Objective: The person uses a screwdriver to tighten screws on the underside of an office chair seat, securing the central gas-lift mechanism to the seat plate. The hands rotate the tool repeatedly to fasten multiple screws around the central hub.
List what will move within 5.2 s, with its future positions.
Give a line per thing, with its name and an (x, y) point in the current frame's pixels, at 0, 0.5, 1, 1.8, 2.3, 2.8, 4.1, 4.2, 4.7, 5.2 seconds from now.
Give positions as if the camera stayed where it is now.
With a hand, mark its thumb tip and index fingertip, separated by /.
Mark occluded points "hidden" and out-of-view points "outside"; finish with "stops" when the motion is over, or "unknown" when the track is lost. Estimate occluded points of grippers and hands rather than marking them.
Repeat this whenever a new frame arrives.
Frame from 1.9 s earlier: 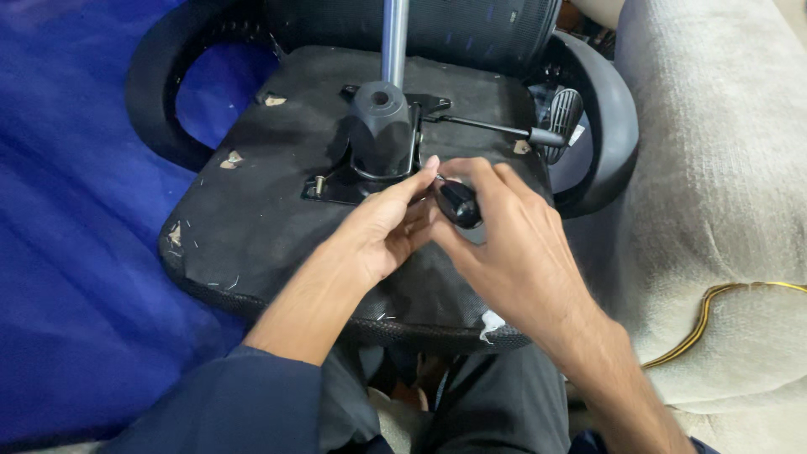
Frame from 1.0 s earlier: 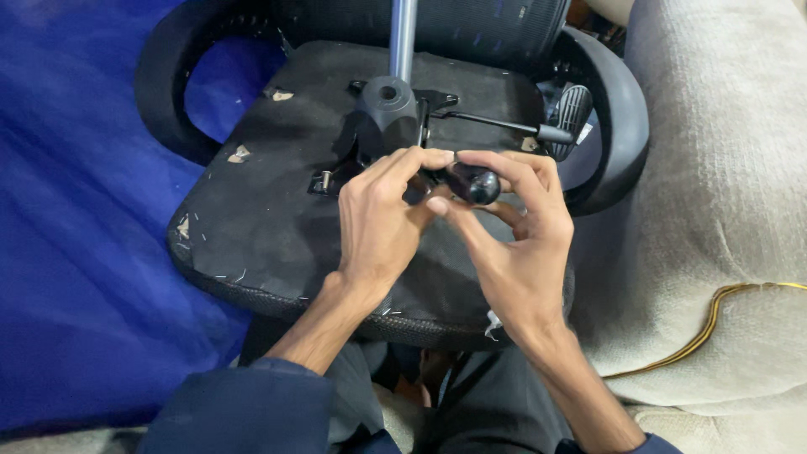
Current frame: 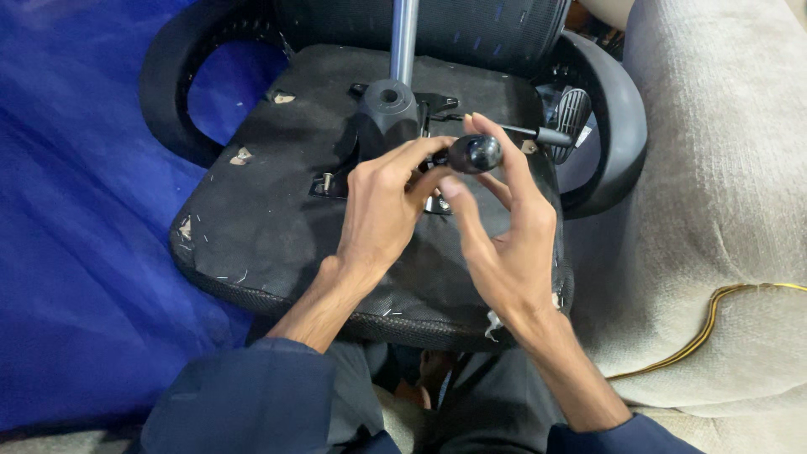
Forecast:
black-handled screwdriver: (469, 154) (476, 155) (473, 164) (474, 176) (473, 175) (473, 176) (465, 180) (468, 182) (475, 186) (466, 195)
left hand: (449, 172)/(454, 137) (450, 176)/(456, 132) (452, 185)/(459, 135) (452, 188)/(449, 144) (453, 189)/(450, 153) (454, 184)/(449, 156) (447, 192)/(425, 154) (438, 183)/(431, 181) (447, 153)/(450, 177) (443, 163)/(447, 192)
right hand: (450, 188)/(481, 119) (462, 177)/(490, 114) (456, 184)/(475, 131) (449, 191)/(479, 136) (449, 192)/(479, 137) (450, 194)/(476, 136) (456, 201)/(474, 137) (461, 204)/(472, 137) (448, 191)/(471, 147) (447, 220)/(447, 144)

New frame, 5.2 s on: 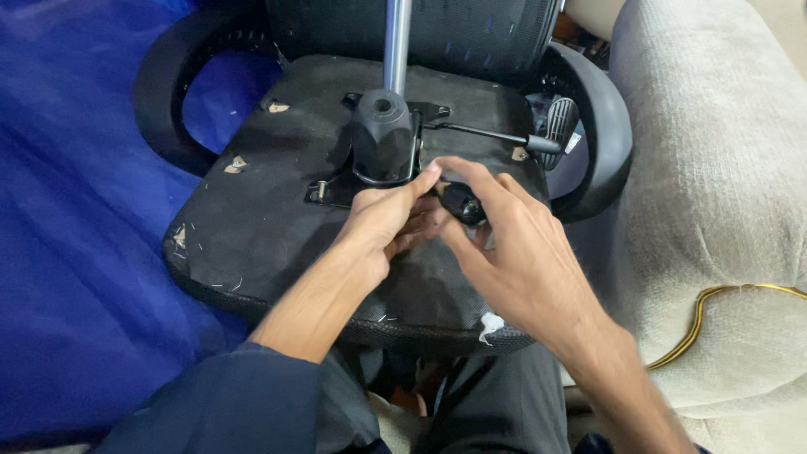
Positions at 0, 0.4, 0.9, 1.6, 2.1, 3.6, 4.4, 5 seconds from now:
left hand: (436, 171)/(440, 199) (432, 172)/(445, 196) (436, 169)/(446, 191) (436, 169)/(452, 192) (435, 178)/(445, 197) (434, 184)/(451, 203) (435, 176)/(445, 198) (427, 185)/(443, 198)
right hand: (440, 225)/(440, 152) (448, 210)/(465, 174) (438, 201)/(465, 179) (450, 203)/(471, 177) (443, 219)/(470, 193) (441, 205)/(456, 192) (437, 215)/(464, 179) (482, 176)/(453, 195)

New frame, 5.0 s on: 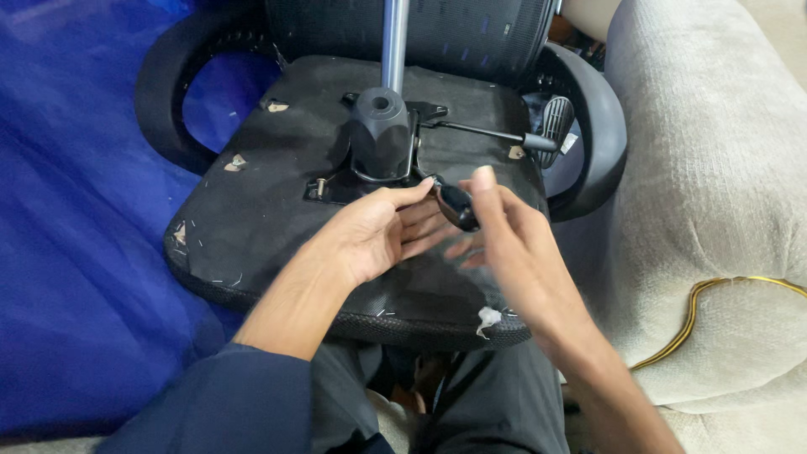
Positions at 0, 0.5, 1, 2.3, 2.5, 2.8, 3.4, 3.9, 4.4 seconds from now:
black-handled screwdriver: (455, 206) (451, 224) (447, 224) (437, 233) stops
left hand: (425, 183)/(441, 197) (434, 186)/(438, 210) (429, 187)/(441, 205) (424, 198)/(435, 216) (423, 196)/(435, 220) (436, 197)/(428, 227) (428, 195)/(428, 224) (427, 201)/(443, 220) (433, 201)/(426, 232)
right hand: (479, 174)/(451, 193) (442, 219)/(467, 187) (472, 203)/(466, 194) (457, 209)/(436, 212) (445, 222)/(453, 207) (423, 238)/(464, 196) (434, 226)/(449, 205) (441, 225)/(442, 210) (413, 243)/(463, 201)

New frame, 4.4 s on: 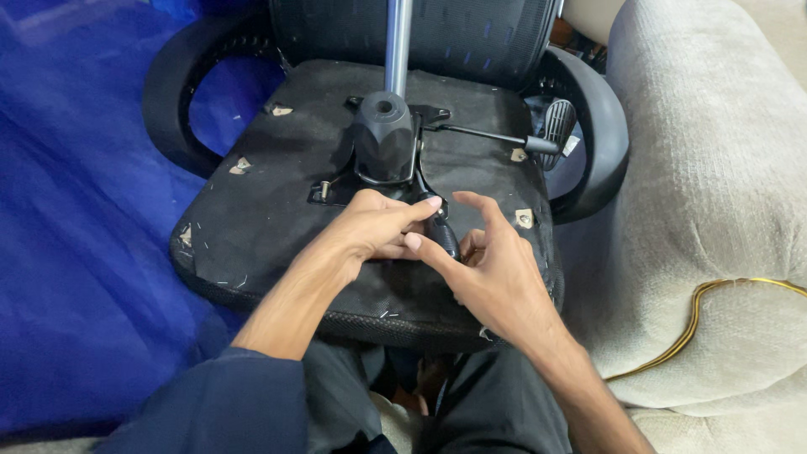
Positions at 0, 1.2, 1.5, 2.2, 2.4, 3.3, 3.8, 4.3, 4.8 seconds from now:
left hand: (433, 201)/(427, 232) (427, 196)/(431, 229) (436, 200)/(430, 230) (432, 202)/(433, 223) (429, 201)/(440, 219) (432, 203)/(425, 232) (428, 200)/(438, 221) (432, 198)/(438, 217) (429, 197)/(438, 227)
right hand: (413, 242)/(463, 201) (432, 224)/(444, 203) (412, 237)/(460, 201) (411, 237)/(456, 202) (435, 223)/(434, 210) (429, 233)/(460, 195) (454, 223)/(446, 205) (444, 218)/(441, 208) (447, 231)/(450, 205)

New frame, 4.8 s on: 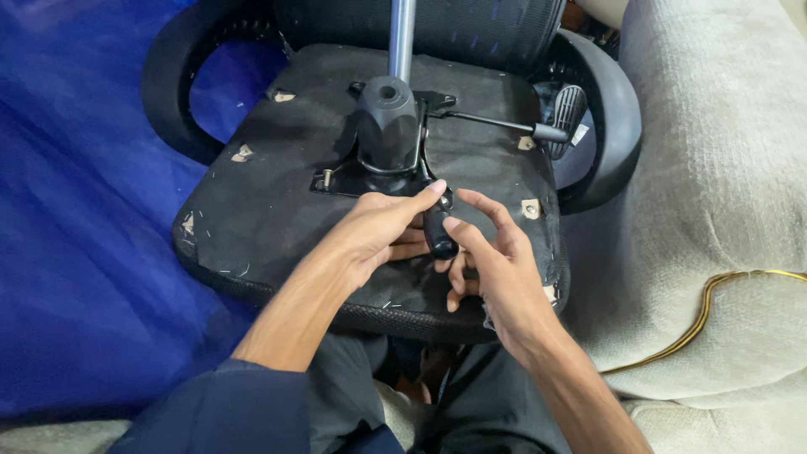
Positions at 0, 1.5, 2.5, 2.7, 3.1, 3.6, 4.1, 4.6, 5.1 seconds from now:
black-handled screwdriver: (439, 227) (464, 203) (458, 193) (457, 197) (468, 171) (474, 160) (464, 173) (461, 180) (468, 169)
left hand: (434, 189)/(444, 220) (439, 217)/(443, 170) (430, 204)/(446, 158) (434, 206)/(444, 159) (440, 184)/(450, 145) (447, 182)/(450, 142) (446, 186)/(438, 151) (444, 186)/(436, 150) (449, 182)/(430, 157)
right hand: (453, 223)/(456, 197) (456, 223)/(482, 175) (441, 217)/(461, 167) (434, 216)/(455, 164) (454, 190)/(469, 132) (454, 179)/(477, 135) (447, 187)/(466, 143) (437, 196)/(457, 146) (445, 195)/(468, 136)

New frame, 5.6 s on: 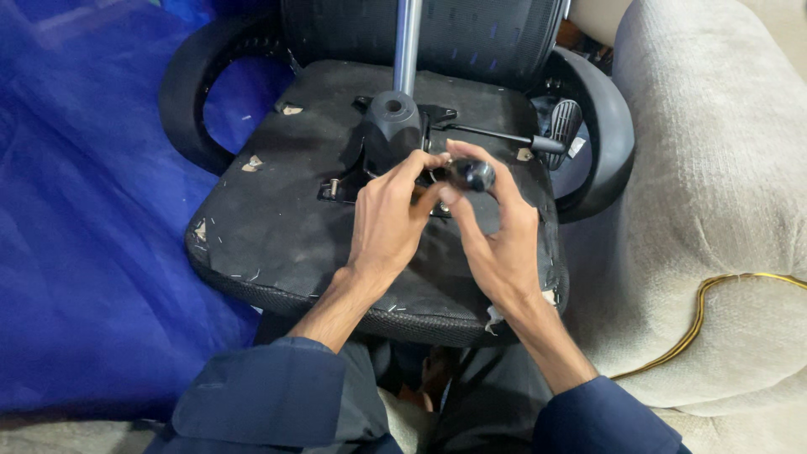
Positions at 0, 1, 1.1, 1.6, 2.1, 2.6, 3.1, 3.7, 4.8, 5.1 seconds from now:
left hand: (446, 187)/(438, 161) (449, 188)/(455, 140) (448, 185)/(451, 142) (452, 198)/(455, 149) (453, 196)/(450, 150) (453, 197)/(443, 165) (444, 197)/(439, 167) (442, 197)/(442, 162) (450, 185)/(446, 153) (453, 199)/(438, 167)
right hand: (447, 195)/(462, 149) (451, 192)/(468, 153) (452, 193)/(467, 148) (450, 197)/(472, 156) (458, 190)/(485, 146) (448, 193)/(476, 147) (444, 203)/(462, 156) (441, 201)/(461, 152) (452, 191)/(472, 142) (450, 201)/(466, 151)

